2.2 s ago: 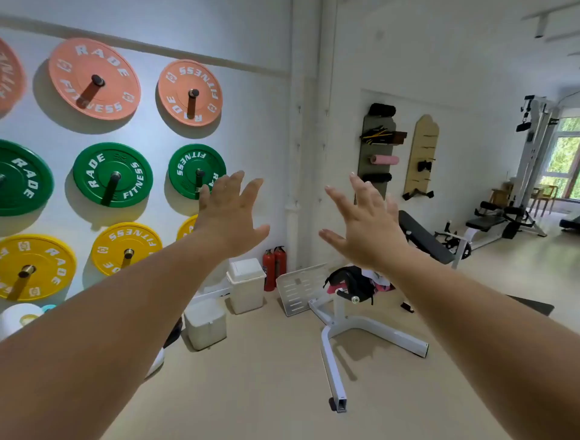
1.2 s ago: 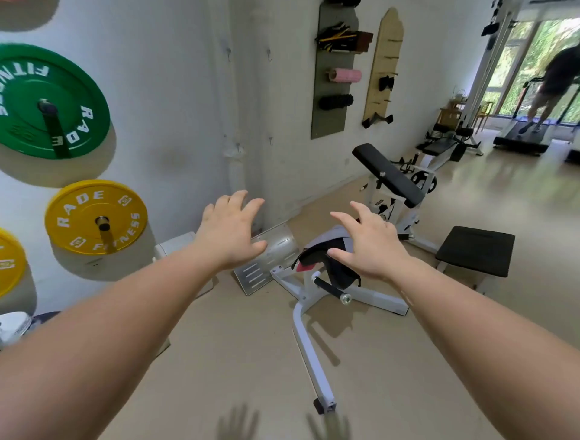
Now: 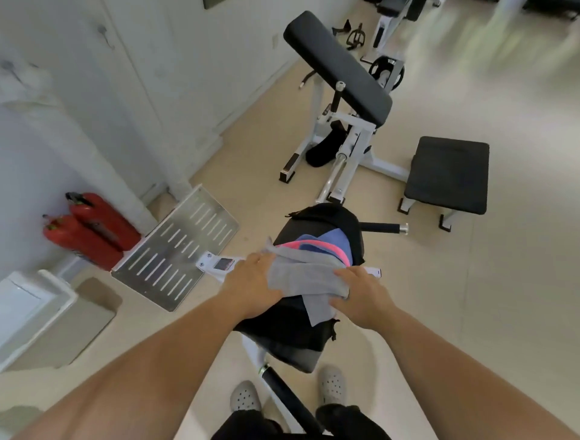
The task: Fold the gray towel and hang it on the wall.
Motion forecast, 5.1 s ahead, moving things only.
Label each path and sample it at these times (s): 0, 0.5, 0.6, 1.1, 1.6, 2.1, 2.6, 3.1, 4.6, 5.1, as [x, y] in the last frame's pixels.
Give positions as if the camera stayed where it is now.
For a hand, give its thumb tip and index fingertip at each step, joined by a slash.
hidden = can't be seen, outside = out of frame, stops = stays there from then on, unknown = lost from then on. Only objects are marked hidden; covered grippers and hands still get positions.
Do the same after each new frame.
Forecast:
gray towel: [306, 277] [309, 277] [311, 279] [315, 283] [323, 277] [286, 259] [181, 320] outside [119, 439] outside
left hand: [283, 289]/[277, 255] [307, 277]/[306, 265] [305, 271]/[304, 264] [309, 264]/[311, 249] [306, 254]/[302, 256] [240, 255]/[224, 277] [98, 358]/[64, 392] [79, 410]/[95, 439] [70, 425]/[106, 418] [66, 431]/[104, 407]
right hand: [329, 295]/[335, 269] [339, 264]/[336, 262] [341, 263]/[337, 261] [334, 265]/[336, 267] [341, 251]/[335, 256] [304, 225]/[310, 233] [247, 184]/[240, 184] [108, 416]/[95, 381] [117, 416]/[87, 404] [70, 439]/[73, 439]

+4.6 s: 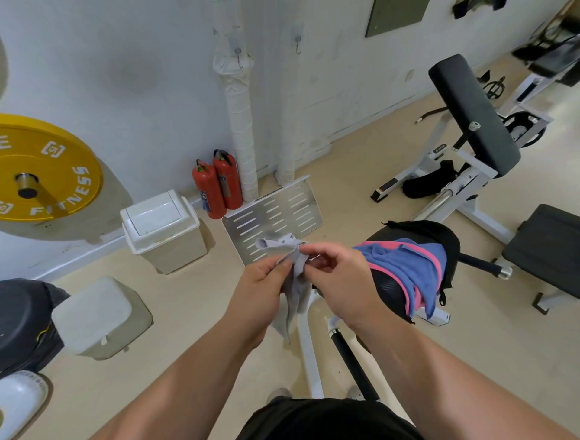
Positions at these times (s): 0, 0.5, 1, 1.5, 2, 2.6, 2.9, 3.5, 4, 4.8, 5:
gray towel: [294, 286] [299, 312] [284, 298] [246, 281] [287, 262] [297, 280] [289, 279] [287, 287] [289, 296] [316, 272] [320, 263]
left hand: [287, 256]/[307, 262] [281, 260]/[301, 258] [275, 252]/[296, 253] [212, 215]/[225, 223] [210, 224]/[224, 231] [253, 231]/[266, 239] [279, 240]/[298, 246] [275, 246]/[299, 253] [267, 239]/[284, 245] [301, 231]/[323, 192] [313, 227]/[321, 211]
right hand: [304, 268]/[297, 250] [288, 262]/[291, 263] [286, 259]/[293, 255] [303, 312]/[313, 312] [356, 235]/[366, 244] [345, 240]/[329, 235] [309, 250]/[297, 243] [290, 252]/[291, 254] [297, 255]/[310, 256] [334, 198]/[342, 206] [351, 209]/[349, 218]

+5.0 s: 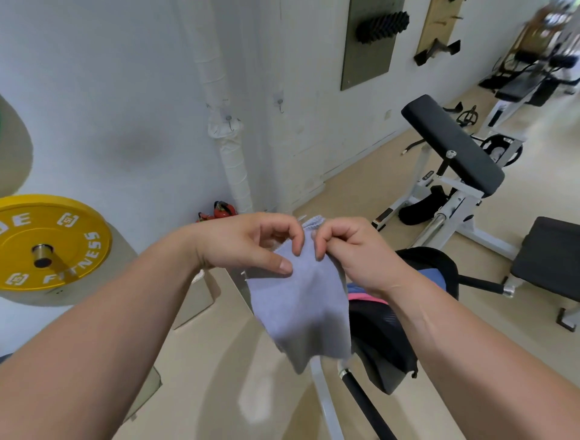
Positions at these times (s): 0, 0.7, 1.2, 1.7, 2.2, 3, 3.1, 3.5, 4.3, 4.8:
gray towel: [303, 299] [346, 273] [369, 311] [419, 324] [429, 325] [378, 311] [345, 311] [196, 315] [164, 190] [167, 84]
left hand: [292, 268]/[298, 252] [313, 235]/[334, 214] [305, 309]/[304, 277] [395, 320]/[389, 290] [409, 332]/[406, 280] [354, 320]/[306, 279] [312, 314]/[276, 277] [196, 353]/[176, 302] [154, 197]/[149, 187] [150, 84]/[142, 64]
right hand: [327, 247]/[322, 257] [373, 315]/[360, 303] [432, 308]/[420, 299] [423, 290]/[419, 291] [425, 296]/[427, 284] [383, 271]/[385, 238] [361, 291]/[356, 253] [222, 326]/[208, 281] [177, 188]/[177, 179] [180, 83]/[181, 67]

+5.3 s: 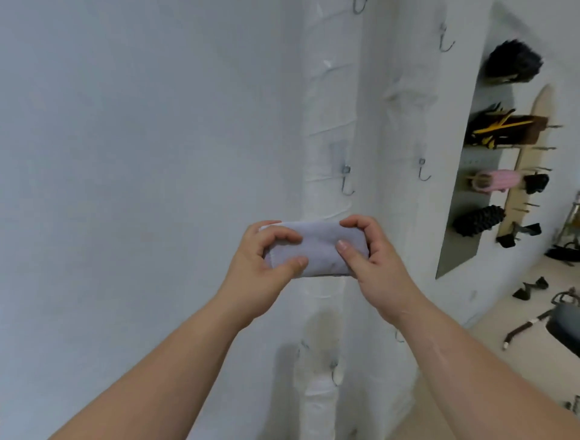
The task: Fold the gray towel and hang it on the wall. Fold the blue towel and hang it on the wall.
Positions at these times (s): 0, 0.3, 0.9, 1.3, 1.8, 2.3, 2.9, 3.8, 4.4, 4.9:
gray towel: [317, 248] [341, 144] outside outside outside outside outside outside hidden hidden
left hand: [303, 259]/[302, 242] [326, 155]/[326, 132] outside outside outside [356, 4]/outside [361, 22]/outside [352, 323]/[325, 230] unknown
right hand: [341, 242]/[343, 226] [350, 145]/[361, 121] outside outside outside outside [379, 5]/outside [423, 342]/[439, 264] unknown

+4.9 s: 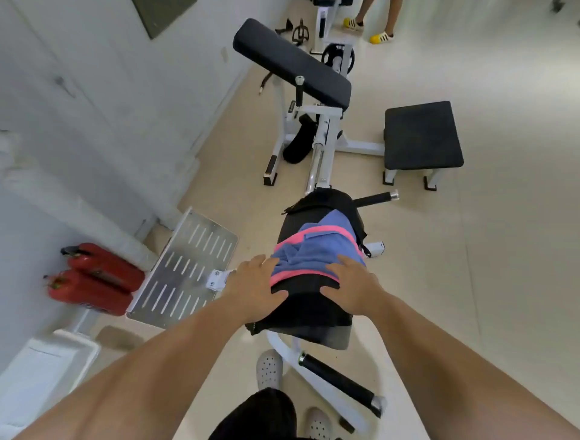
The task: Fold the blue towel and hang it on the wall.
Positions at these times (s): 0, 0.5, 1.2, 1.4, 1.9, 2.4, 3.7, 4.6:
blue towel: [313, 256] [307, 279] [315, 286] [313, 282] [292, 260] [250, 252] [174, 357] [137, 352]
left hand: [290, 290]/[277, 264] [305, 259]/[303, 255] [295, 246]/[294, 244] [288, 228]/[294, 229] [239, 193]/[249, 188] [187, 247]/[174, 247] outside outside
right hand: [321, 284]/[329, 261] [316, 253]/[322, 232] [312, 254]/[319, 231] [301, 243]/[294, 219] [261, 204]/[249, 183] [214, 204]/[229, 209] outside outside

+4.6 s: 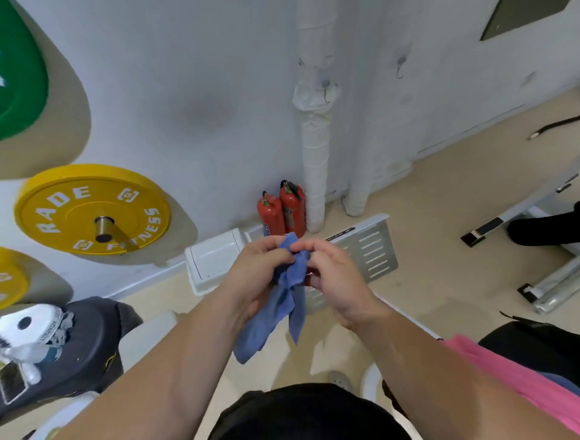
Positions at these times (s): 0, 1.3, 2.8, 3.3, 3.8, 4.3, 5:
blue towel: [279, 299] [317, 244] [305, 193] [324, 216] [316, 224] [327, 240] [335, 254]
left hand: [297, 262]/[301, 253] [307, 211]/[309, 209] [223, 152]/[228, 156] [237, 182]/[259, 178] [304, 182]/[313, 166] [323, 193]/[321, 177] [334, 203]/[332, 179]
right hand: [303, 259]/[290, 250] [307, 208]/[318, 213] [376, 164]/[390, 172] [409, 171]/[392, 166] [323, 195]/[328, 188] [316, 197]/[327, 187] [326, 200]/[362, 193]

